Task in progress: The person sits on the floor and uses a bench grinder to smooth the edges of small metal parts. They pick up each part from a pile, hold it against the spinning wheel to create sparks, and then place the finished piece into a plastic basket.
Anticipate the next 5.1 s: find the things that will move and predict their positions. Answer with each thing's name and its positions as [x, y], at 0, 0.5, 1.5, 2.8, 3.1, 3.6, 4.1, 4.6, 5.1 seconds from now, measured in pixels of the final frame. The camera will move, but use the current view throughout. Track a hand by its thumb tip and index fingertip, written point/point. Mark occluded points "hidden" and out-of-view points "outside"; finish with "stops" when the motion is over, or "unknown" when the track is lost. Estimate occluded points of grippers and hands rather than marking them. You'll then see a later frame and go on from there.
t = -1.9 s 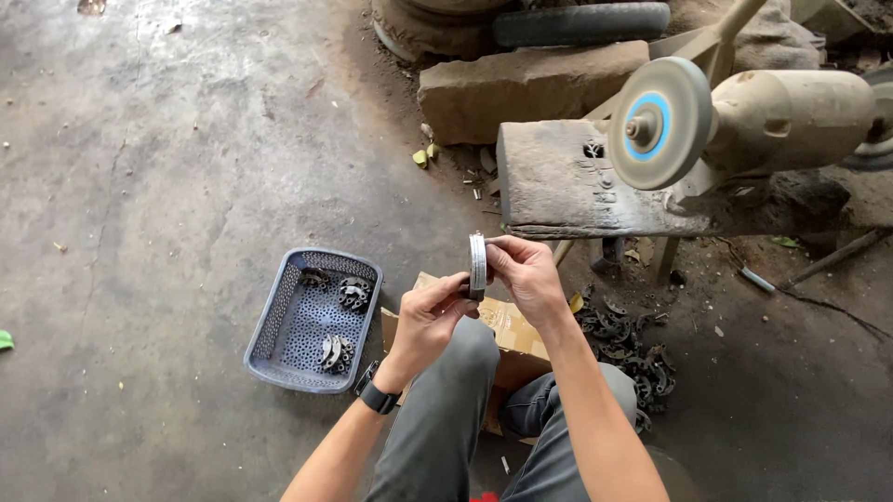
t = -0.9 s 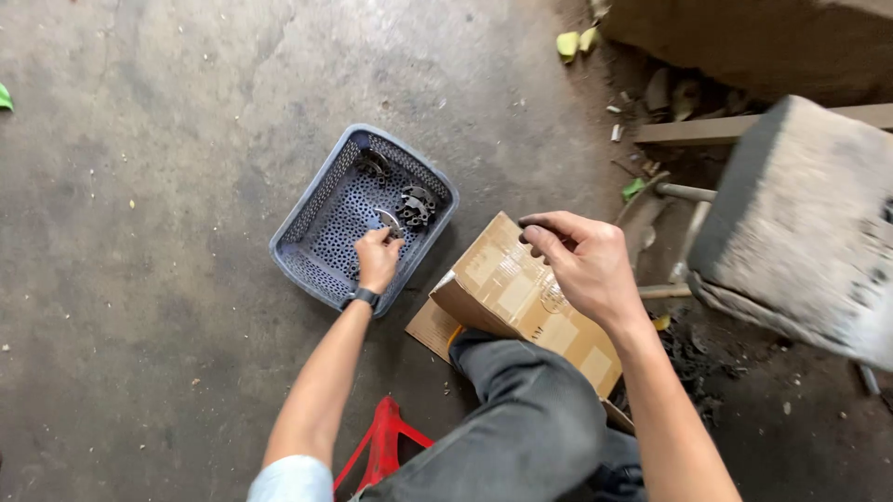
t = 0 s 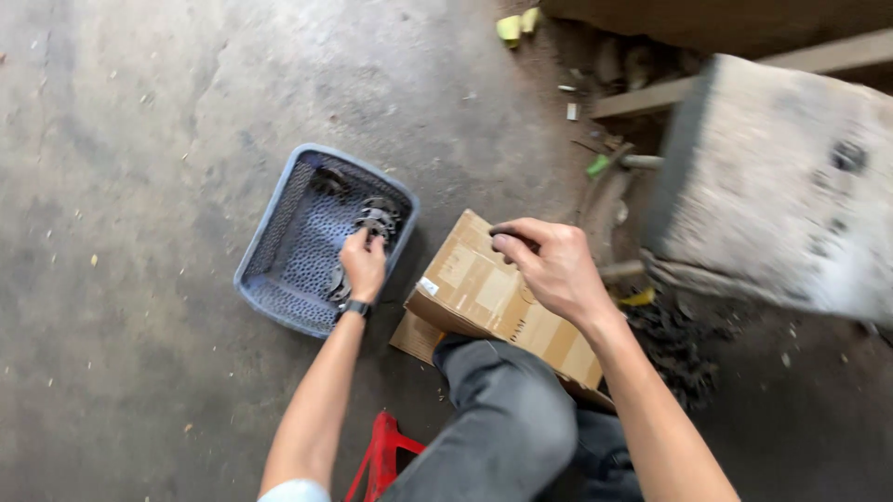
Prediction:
curved metal brake shoe: hidden hidden [674, 308] [756, 298] [760, 273] [730, 247] [738, 247] stops
left hand: [381, 239]/[373, 240] [755, 374]/[779, 348] [806, 438]/[826, 410] [737, 313]/[724, 302] [742, 290]/[760, 276] [722, 255]/[720, 232] [740, 248]/[746, 231] stops
right hand: [501, 241]/[496, 230] [718, 330]/[706, 325] [662, 312]/[671, 300] [763, 301]/[759, 289] [754, 278]/[753, 266] [732, 258]/[732, 247] [753, 260]/[751, 241] [756, 256]/[751, 242] [762, 259]/[754, 243]

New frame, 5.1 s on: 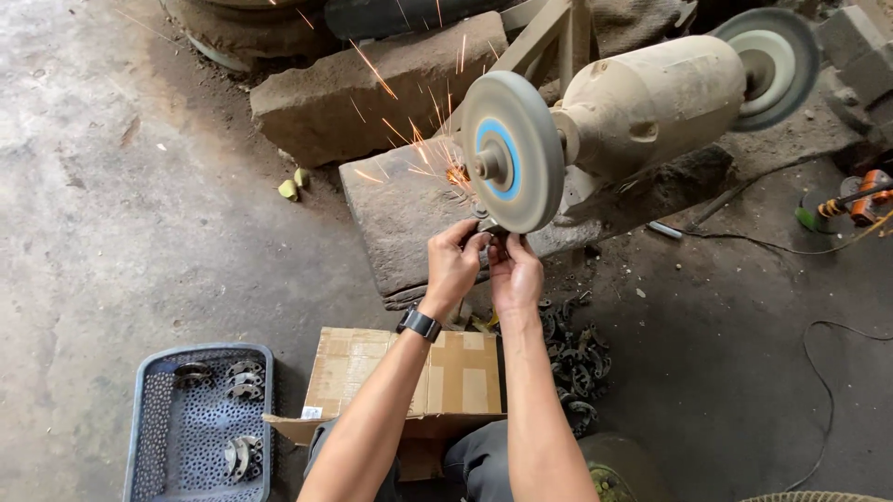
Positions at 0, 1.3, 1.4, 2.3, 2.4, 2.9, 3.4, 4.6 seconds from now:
curved metal brake shoe: [493, 229] [493, 230] [494, 228] [472, 233] [470, 233] [475, 229] [482, 229] [468, 225]
left hand: [484, 236]/[481, 222] [487, 238]/[486, 225] [483, 238]/[482, 227] [465, 244]/[458, 231] [464, 243]/[458, 230] [467, 240]/[464, 225] [475, 243]/[474, 230] [448, 239]/[445, 226]
right hand: [519, 232]/[510, 223] [520, 230]/[516, 224] [516, 230]/[512, 223] [495, 232]/[489, 223] [493, 232]/[488, 223] [499, 230]/[494, 222] [508, 228]/[503, 220] [483, 229]/[477, 220]

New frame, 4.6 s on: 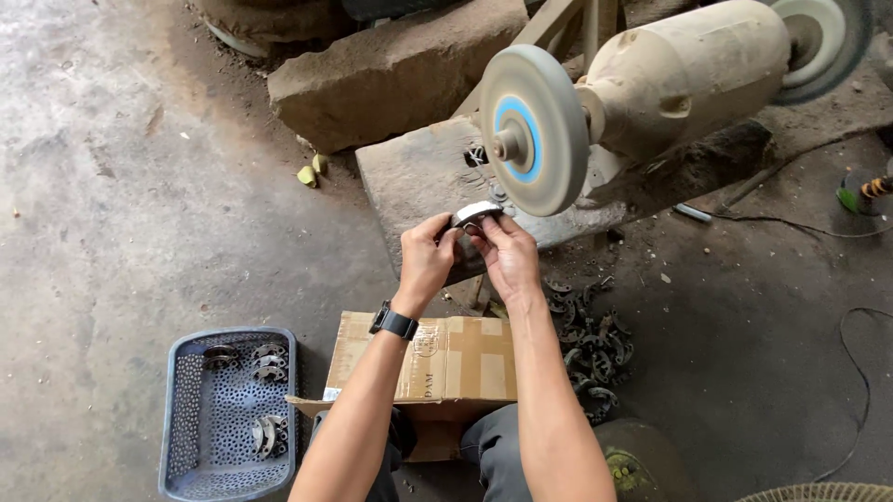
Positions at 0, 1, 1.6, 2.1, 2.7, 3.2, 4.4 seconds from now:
left hand: [455, 228]/[452, 215] [479, 230]/[479, 218] [466, 228]/[466, 217] [464, 234]/[462, 220] [457, 230]/[454, 213] [454, 229]/[451, 213] [468, 227]/[466, 212]
right hand: [491, 217]/[484, 208] [514, 217]/[511, 210] [503, 212]/[496, 209] [496, 218]/[491, 214] [488, 215]/[483, 211] [488, 216]/[481, 214] [503, 215]/[498, 209]

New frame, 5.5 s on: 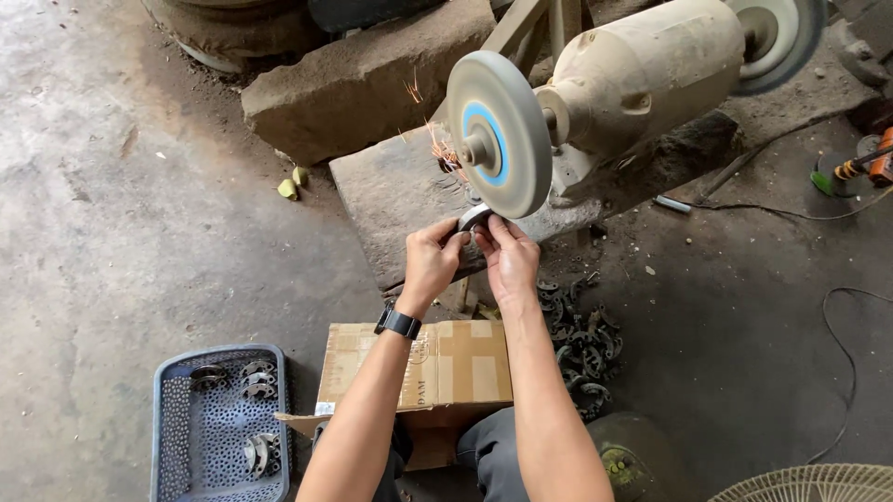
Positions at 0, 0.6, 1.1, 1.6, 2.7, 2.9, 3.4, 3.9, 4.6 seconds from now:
curved metal brake shoe: [473, 218] [474, 210] [478, 213] [481, 213] [499, 226] [493, 219] [505, 217] [489, 218] [519, 221]
left hand: [463, 233]/[461, 217] [458, 227]/[457, 216] [465, 228]/[464, 210] [468, 227]/[465, 211] [489, 232]/[487, 218] [486, 234]/[487, 221] [496, 232]/[496, 226] [479, 232]/[476, 221] [515, 226]/[516, 224]
right hand: [496, 217]/[489, 212] [491, 213]/[485, 209] [502, 215]/[495, 211] [506, 216]/[502, 210] [524, 215]/[517, 209] [516, 215]/[509, 207] [531, 212]/[527, 205] [513, 217]/[507, 211] [553, 208]/[543, 203]

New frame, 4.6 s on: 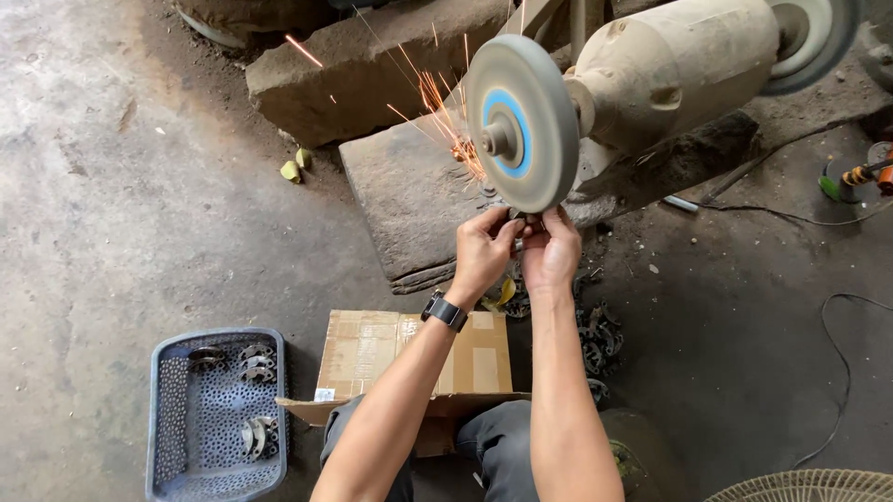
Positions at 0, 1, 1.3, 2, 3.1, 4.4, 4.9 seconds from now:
curved metal brake shoe: [520, 215] [511, 210] [524, 214] [491, 205] [487, 208] [476, 204] [467, 210]
left hand: [516, 221]/[518, 218] [507, 223]/[508, 215] [520, 218]/[522, 213] [471, 220]/[468, 204] [479, 214]/[477, 200] [462, 219]/[457, 205] [446, 228]/[444, 211]
right hand: [554, 203]/[544, 197] [538, 205]/[533, 197] [557, 202]/[546, 197] [505, 212]/[499, 204] [514, 210]/[508, 201] [495, 208]/[490, 200] [481, 213]/[476, 207]

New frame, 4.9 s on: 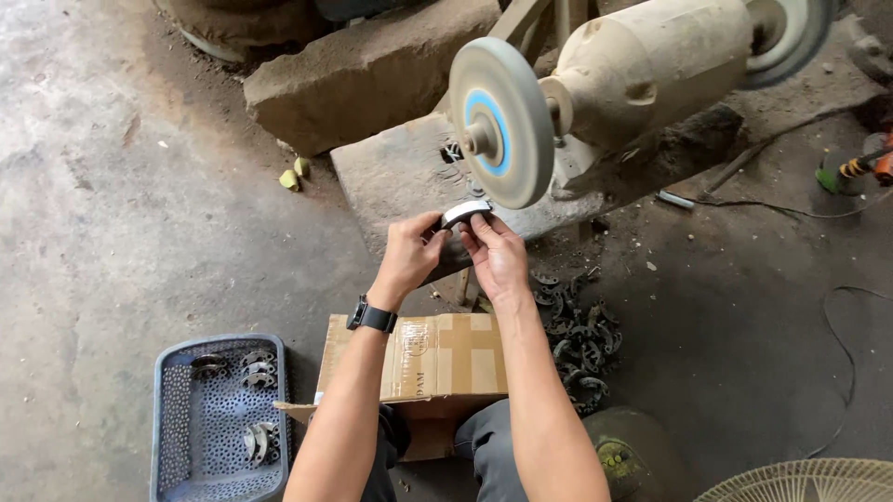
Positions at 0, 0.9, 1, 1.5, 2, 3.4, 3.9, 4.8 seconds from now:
left hand: [444, 231]/[441, 215] [459, 222]/[458, 208] [463, 223]/[461, 208] [443, 225]/[442, 208] stops
right hand: [479, 217]/[474, 211] [493, 208]/[489, 202] [499, 209]/[495, 202] [481, 213]/[477, 206] stops

